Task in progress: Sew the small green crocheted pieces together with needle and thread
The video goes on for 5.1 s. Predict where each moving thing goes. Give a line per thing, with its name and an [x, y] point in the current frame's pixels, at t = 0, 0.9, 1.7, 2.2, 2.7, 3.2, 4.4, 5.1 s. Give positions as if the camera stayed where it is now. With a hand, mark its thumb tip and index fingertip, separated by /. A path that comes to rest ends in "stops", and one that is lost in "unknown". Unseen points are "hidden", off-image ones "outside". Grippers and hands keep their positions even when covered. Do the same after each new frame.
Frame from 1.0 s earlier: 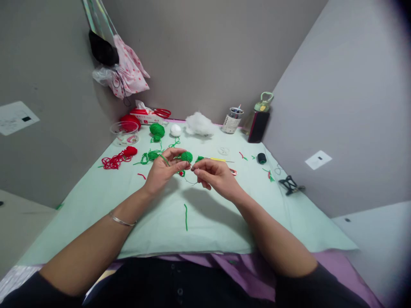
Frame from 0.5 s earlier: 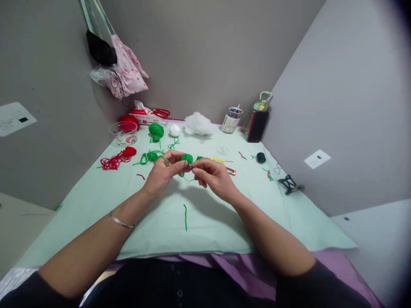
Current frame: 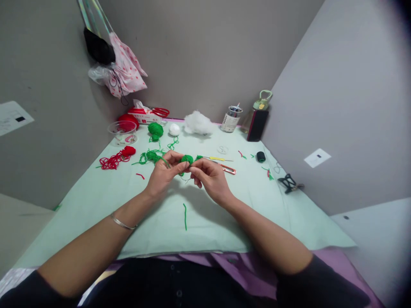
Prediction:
round green crocheted piece: [187, 160] [192, 169] [195, 174] [196, 178] [191, 166] [186, 160] stops
needle with dark thread: [190, 168] [196, 168] [224, 145] [233, 141] [211, 157] [195, 164] [193, 166] [193, 168]
left hand: [189, 163]/[183, 160] [198, 175]/[196, 167] [199, 179]/[199, 170] [199, 183]/[199, 176] [193, 166]/[194, 160] [188, 162]/[188, 154] [188, 162]/[185, 157] [190, 164]/[186, 158]
right hand: [189, 167]/[192, 172] [197, 165]/[198, 168] [226, 142]/[225, 144] [234, 135]/[235, 141] [216, 153]/[215, 156] [201, 168]/[200, 172] [193, 167]/[195, 171] [192, 168]/[195, 170]

